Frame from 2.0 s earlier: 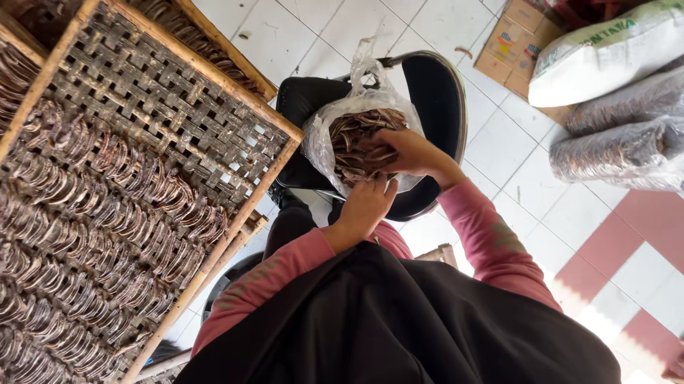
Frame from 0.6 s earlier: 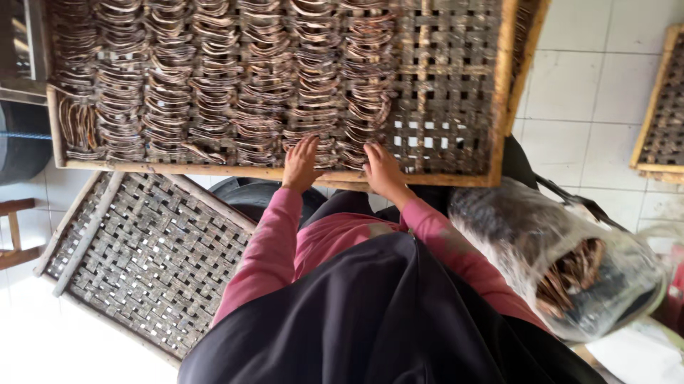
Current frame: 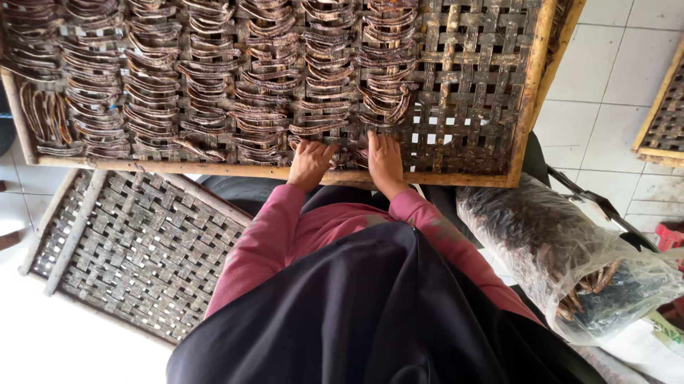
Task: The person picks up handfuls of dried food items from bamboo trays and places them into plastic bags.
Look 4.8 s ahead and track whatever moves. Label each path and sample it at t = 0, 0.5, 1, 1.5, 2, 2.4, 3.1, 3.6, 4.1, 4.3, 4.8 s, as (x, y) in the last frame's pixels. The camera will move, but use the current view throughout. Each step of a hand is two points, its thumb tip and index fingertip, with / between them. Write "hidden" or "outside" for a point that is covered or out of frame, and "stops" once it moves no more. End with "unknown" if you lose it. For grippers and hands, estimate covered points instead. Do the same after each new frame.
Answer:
handful of brown dried slices: (366, 155) (374, 158) (403, 109) (401, 108) (381, 113) (384, 127) (384, 94) (382, 95) (377, 113) (381, 79) (385, 64)
handful of brown dried slices: (317, 150) (323, 156) (322, 156) (311, 131) (324, 112) (327, 121) (315, 120) (317, 112) (319, 117) (320, 112) (331, 66)
left hand: (332, 165)/(335, 144) (337, 164)/(341, 146) (340, 166)/(344, 138) (307, 124)/(301, 109) (341, 115)/(354, 89) (342, 126)/(347, 103) (325, 120)/(332, 94) (331, 115)/(345, 88) (334, 121)/(347, 95) (326, 114)/(339, 88) (330, 71)/(340, 41)
right hand: (369, 146)/(371, 132) (367, 167)/(366, 160) (402, 122)/(398, 117) (397, 117)/(393, 114) (382, 117)/(380, 103) (379, 130)/(379, 127) (388, 93)/(386, 85) (386, 97)/(383, 89) (385, 119)/(386, 113) (382, 85)/(385, 72) (388, 60)/(386, 56)

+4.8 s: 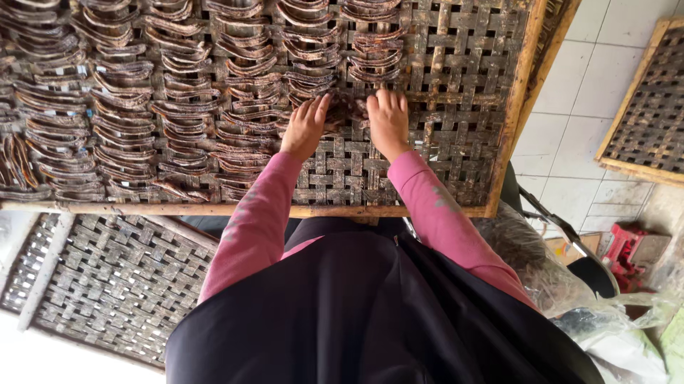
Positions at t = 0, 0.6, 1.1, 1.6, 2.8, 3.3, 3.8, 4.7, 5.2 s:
clear plastic bag of dried slices: (542, 277) (542, 277) (542, 277) (542, 277) (542, 277) (599, 267) (581, 265) (549, 252) (568, 270)
handful of brown dried slices: (372, 109) (427, 156) (514, 248) (636, 338) hidden hidden hidden hidden hidden
handful of brown dried slices: (316, 115) (313, 115) (324, 79) (399, 120) outside hidden hidden hidden hidden
left hand: (315, 116)/(324, 90) (314, 115)/(327, 91) (322, 94)/(323, 59) (420, 111)/(414, 88) outside (642, 268)/outside (636, 244)/(656, 238) (601, 284)/(626, 271) (629, 307)/(647, 284)
right hand: (375, 105)/(373, 102) (416, 170)/(424, 157) (490, 252)/(502, 244) (612, 344)/(640, 333) (637, 263)/(636, 250) (622, 298)/(642, 288) (590, 263)/(636, 256) (572, 271)/(582, 247) (609, 300)/(623, 272)

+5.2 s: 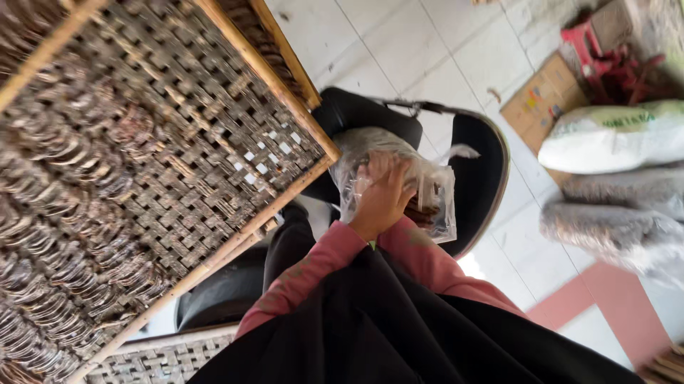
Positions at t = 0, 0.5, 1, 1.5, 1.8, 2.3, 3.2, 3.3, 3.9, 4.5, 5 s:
clear plastic bag of dried slices: (391, 183) (415, 193) (403, 196) stops
handful of brown dried slices: hidden hidden (133, 182) (146, 173) (144, 166) (148, 163) (134, 160) (114, 149) (117, 150) (105, 122) (105, 119)
handful of brown dried slices: hidden hidden (96, 218) (113, 205) (109, 207) (108, 201) (73, 206) (74, 194) (73, 196) (58, 175) (78, 178)
left hand: (416, 187)/(410, 157) (261, 226)/(241, 213) (146, 234)/(114, 221) (141, 202)/(127, 196) (144, 202)/(117, 190) (133, 200)/(109, 188) (89, 201)/(64, 201) (100, 185)/(59, 191) (131, 206)/(80, 176) (74, 168)/(40, 162) (100, 178)/(76, 156)
right hand: (408, 191)/(398, 160) (444, 209)/(439, 204) (164, 204)/(153, 197) (155, 183)/(151, 176) (142, 168)/(148, 165) (154, 169)/(157, 168) (137, 158)/(134, 154) (119, 155)/(109, 144) (129, 152)/(117, 153) (123, 129)/(97, 116) (119, 126)/(108, 123)

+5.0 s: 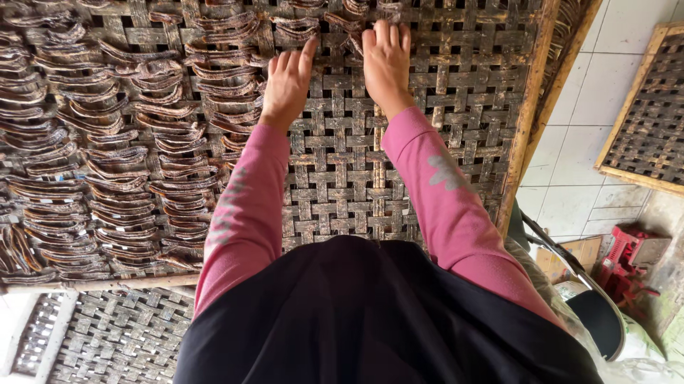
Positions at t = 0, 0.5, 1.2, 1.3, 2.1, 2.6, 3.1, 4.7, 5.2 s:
clear plastic bag of dried slices: (550, 301) (550, 301) (550, 301) (550, 301) (550, 301) (550, 301) (512, 321) hidden hidden
handful of brown dried slices: (376, 35) (367, 22) (359, 37) (358, 41) (564, 301) outside outside hidden hidden
handful of brown dried slices: (291, 62) (310, 30) (305, 31) (306, 38) (441, 250) outside outside hidden hidden
left hand: (296, 71)/(306, 37) (317, 36)/(315, 3) (310, 40)/(318, 0) (310, 39)/(317, 1) (440, 216)/(451, 189) (533, 381)/(543, 345) outside unknown
right hand: (371, 48)/(369, 37) (357, 33)/(373, 0) (354, 47)/(357, 25) (358, 36)/(357, 26) (563, 300)/(562, 271) outside outside (397, 240)/(398, 243) (395, 243)/(397, 243)

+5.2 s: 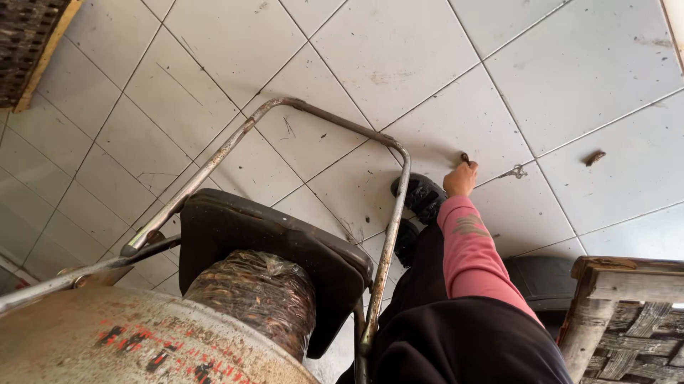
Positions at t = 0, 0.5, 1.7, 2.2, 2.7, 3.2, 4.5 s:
small brown dried piece: (465, 159) (422, 226) hidden hidden hidden hidden hidden
right hand: (453, 169)/(459, 157) (412, 228)/(427, 226) outside outside outside outside outside

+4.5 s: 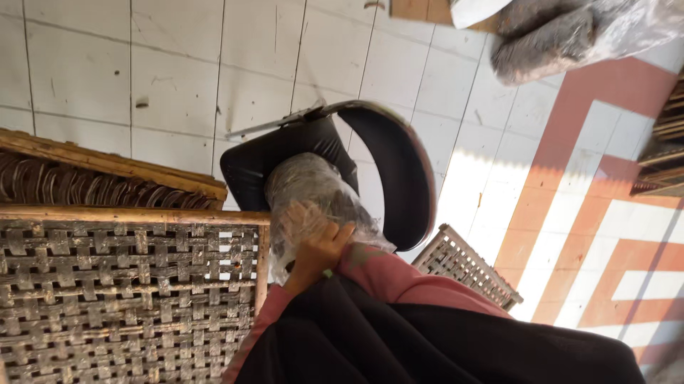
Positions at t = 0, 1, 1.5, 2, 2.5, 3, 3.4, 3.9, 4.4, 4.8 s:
clear plastic bag of dried slices: (318, 213) (349, 221) (326, 209) (340, 223) (326, 248) (342, 256) (327, 253) (316, 233) (302, 250) (286, 334)
left hand: (344, 240)/(351, 224) (320, 267)/(281, 249) (317, 273)/(304, 251) (313, 279)/(284, 258) (311, 280)/(265, 259) (320, 294)/(291, 277) (293, 290)/(256, 291) (267, 263)/(241, 260) (255, 297)/(228, 291) outside
right hand: (286, 237)/(284, 221) (317, 223)/(320, 200) (297, 211)/(313, 184) (329, 213)/(323, 190) (345, 237)/(332, 215) (385, 237)/(398, 220) (377, 238)/(393, 212) (367, 214)/(377, 211) (366, 212)/(368, 217) (409, 222)/(402, 212)

